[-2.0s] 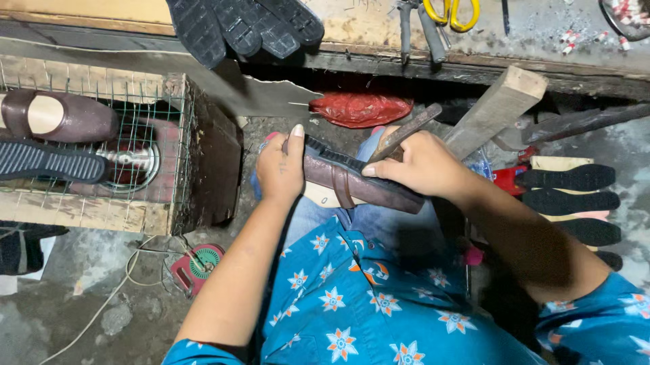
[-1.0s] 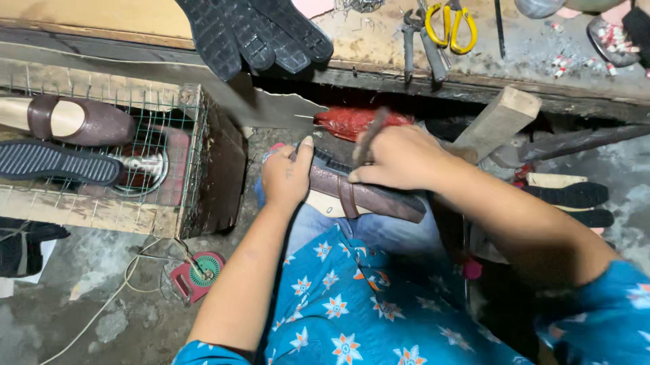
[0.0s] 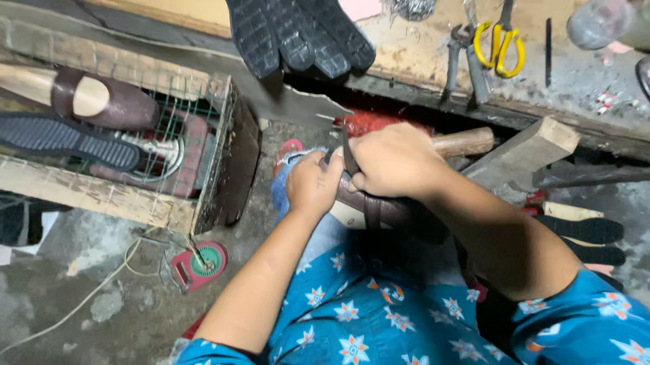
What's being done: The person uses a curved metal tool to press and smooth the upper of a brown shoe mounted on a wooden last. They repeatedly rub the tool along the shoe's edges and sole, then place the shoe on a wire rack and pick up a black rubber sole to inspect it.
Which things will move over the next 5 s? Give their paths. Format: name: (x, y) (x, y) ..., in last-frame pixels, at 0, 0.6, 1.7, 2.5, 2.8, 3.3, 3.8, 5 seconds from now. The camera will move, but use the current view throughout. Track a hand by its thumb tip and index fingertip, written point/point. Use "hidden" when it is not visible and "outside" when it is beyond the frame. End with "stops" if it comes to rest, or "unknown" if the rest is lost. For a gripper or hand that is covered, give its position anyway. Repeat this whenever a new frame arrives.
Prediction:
brown strap shoe with black sole on wooden last: (376, 206) (383, 189) (388, 186) (390, 182) (390, 180) (395, 183) (393, 180) (390, 191)
cobbler's hammer with curved metal head: (408, 152) (441, 214) (439, 224) (416, 209) (430, 193) (432, 199) (448, 213) (639, 231)
left hand: (344, 154)/(327, 158) (344, 185)/(333, 168) (344, 182)/(335, 171) (349, 180)/(345, 161) (360, 205)/(360, 169) (362, 179)/(364, 170) (360, 181)/(363, 173) (381, 207)/(432, 167)
right hand: (359, 186)/(375, 164) (426, 246)/(426, 232) (421, 249)/(424, 217) (416, 235)/(435, 224) (430, 237)/(440, 226) (439, 248)/(448, 244) (458, 267)/(465, 257) (565, 268)/(557, 246)

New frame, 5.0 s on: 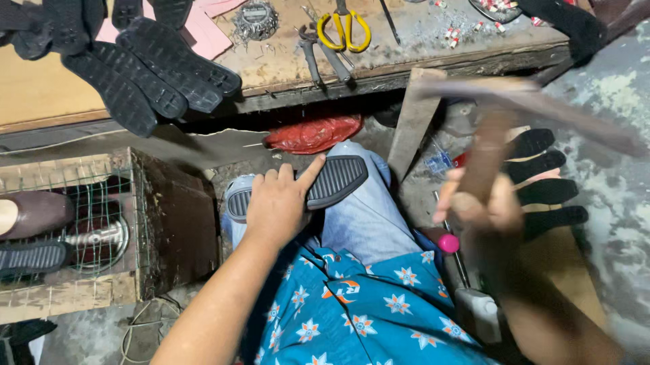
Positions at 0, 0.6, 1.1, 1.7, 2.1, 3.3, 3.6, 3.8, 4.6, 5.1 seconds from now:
brown strap shoe with black sole on wooden last: (300, 191) (298, 188) (295, 188) (295, 185) (296, 187) (275, 245) (275, 243) (276, 244) (274, 239) (272, 199)
cobbler's hammer with curved metal head: (491, 137) (388, 197) (372, 203) (331, 199) (321, 196) (329, 201) (307, 189) (308, 193) (317, 196) (333, 154)
left hand: (301, 208)/(323, 155) (297, 205)/(321, 152) (310, 211)/(308, 149) (245, 191)/(240, 184) (254, 197)/(243, 178) (247, 210)/(250, 198) (244, 209)/(248, 203) (239, 210)/(244, 205) (237, 208)/(233, 190) (212, 178)/(214, 171)
right hand: (452, 194)/(447, 177) (399, 233)/(413, 215) (384, 232)/(403, 223) (352, 236)/(367, 226) (337, 230)/(349, 219) (315, 222)/(316, 216) (290, 210)/(292, 210) (291, 216)/(299, 221) (302, 211)/(293, 195) (325, 171)/(320, 155)

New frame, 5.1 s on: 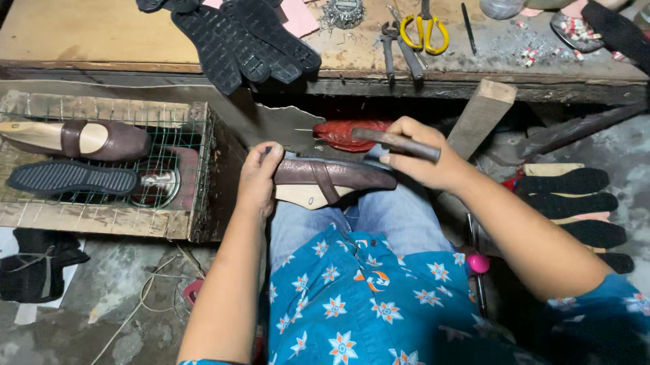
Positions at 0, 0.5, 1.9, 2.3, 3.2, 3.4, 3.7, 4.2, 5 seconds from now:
brown strap shoe with black sole on wooden last: (325, 178) (327, 178) (325, 179) (338, 169) (305, 209) (306, 212) (308, 213) (309, 216) (314, 213)
cobbler's hammer with curved metal head: (398, 145) (397, 171) (408, 176) (388, 160) (379, 181) (374, 187) (368, 182) (372, 197) (368, 180)
left hand: (278, 147)/(279, 142) (288, 147)/(285, 144) (286, 150)/(286, 147) (299, 136)/(294, 131) (299, 145)/(298, 152) (303, 156)/(301, 164) (303, 159)/(300, 168) (299, 161)/(299, 173) (288, 149)/(288, 171)
right hand: (387, 159)/(385, 143) (378, 180)/(377, 176) (387, 183)/(390, 179) (367, 168)/(372, 163) (350, 167)/(341, 157) (347, 159)/(334, 167) (337, 159)/(332, 171) (337, 174)/(348, 191) (341, 185)/(337, 178)

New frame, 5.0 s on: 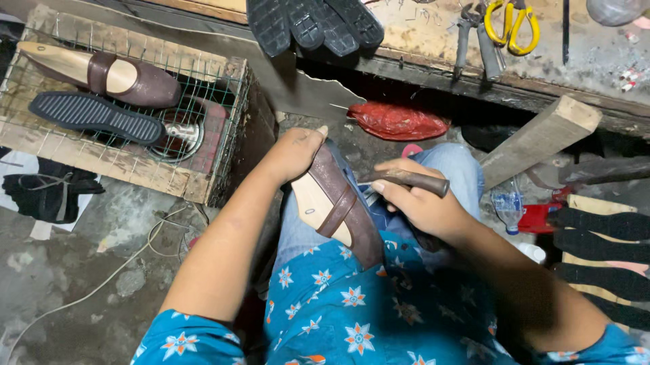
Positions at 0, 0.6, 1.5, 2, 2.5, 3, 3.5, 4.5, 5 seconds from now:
brown strap shoe with black sole on wooden last: (338, 203) (334, 202) (333, 204) (347, 207) (371, 220) (367, 224) (367, 219) (381, 226) (351, 215)
cobbler's hammer with curved metal head: (408, 185) (369, 189) (370, 203) (385, 181) (402, 148) (429, 224) (445, 227) (460, 222) (421, 201)
left hand: (326, 130)/(320, 153) (321, 134)/(317, 156) (319, 135)/(316, 155) (331, 154)/(338, 161) (370, 173)/(369, 166) (355, 171)/(358, 167) (367, 170)/(373, 153) (395, 182)/(393, 179) (363, 161)/(348, 170)
right hand: (378, 183)/(374, 174) (347, 188)/(347, 164) (347, 189)/(349, 165) (360, 193)/(372, 153) (371, 146)/(375, 123) (394, 218)/(398, 189) (407, 228)/(415, 204) (416, 237)/(409, 219) (386, 211)/(380, 189)

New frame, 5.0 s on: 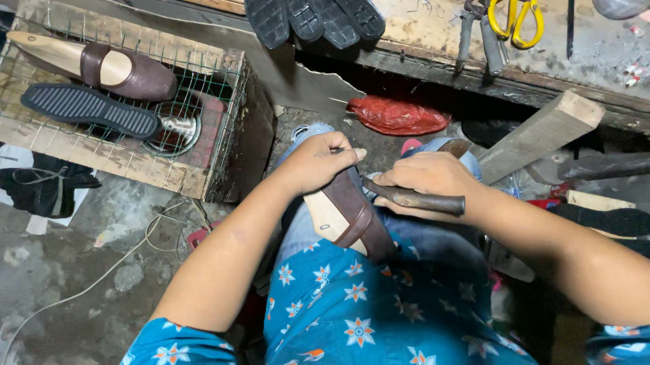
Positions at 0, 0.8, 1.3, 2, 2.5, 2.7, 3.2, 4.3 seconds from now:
brown strap shoe with black sole on wooden last: (350, 211) (350, 207) (349, 203) (366, 203) (366, 196) (370, 198) (371, 201) (363, 199)
cobbler's hammer with curved metal head: (421, 197) (411, 170) (421, 180) (418, 196) (408, 166) (417, 178) (425, 192) (438, 163)
left hand: (363, 156)/(348, 165) (364, 144)/(350, 162) (349, 140)/(353, 156) (349, 139)/(361, 154) (356, 133)/(363, 143) (356, 136)/(366, 146) (353, 140)/(365, 149) (351, 135)/(352, 151)
right hand: (386, 207)/(381, 185) (377, 184)/(396, 171) (379, 188)/(392, 182) (380, 201)/(392, 189) (369, 176)/(393, 164) (378, 184)/(394, 176) (384, 194)/(396, 186) (398, 165)/(403, 158)

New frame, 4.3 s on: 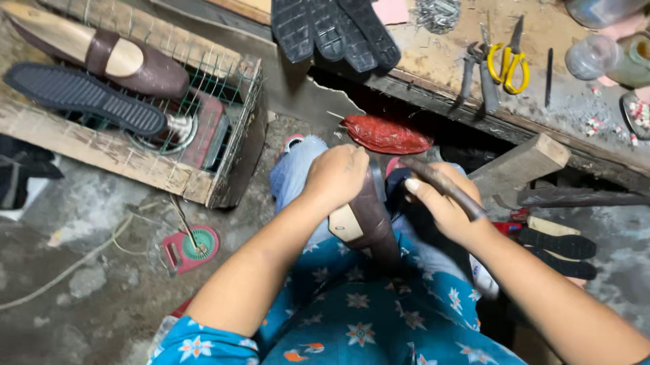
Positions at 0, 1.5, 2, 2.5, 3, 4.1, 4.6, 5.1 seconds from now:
brown strap shoe with black sole on wooden last: (367, 215) (342, 150) (336, 150) (332, 153) (337, 149) (296, 169) (300, 174) (304, 171)
cobbler's hammer with curved metal head: (443, 189) (399, 232) (390, 214) (393, 214) (390, 209) (383, 202) (371, 221) (370, 217)
left hand: (362, 154)/(359, 168) (344, 148)/(321, 154) (342, 142)/(324, 151) (331, 141)/(316, 155) (343, 140)/(320, 154) (294, 109)/(281, 101) (296, 116)/(276, 116) (302, 117)/(273, 115)
right hand: (407, 187)/(409, 180) (365, 239)/(389, 228) (357, 218)/(372, 220) (361, 217)/(362, 214) (356, 218)/(366, 217) (357, 207)/(362, 196) (347, 218)/(359, 219) (348, 216)/(362, 219)

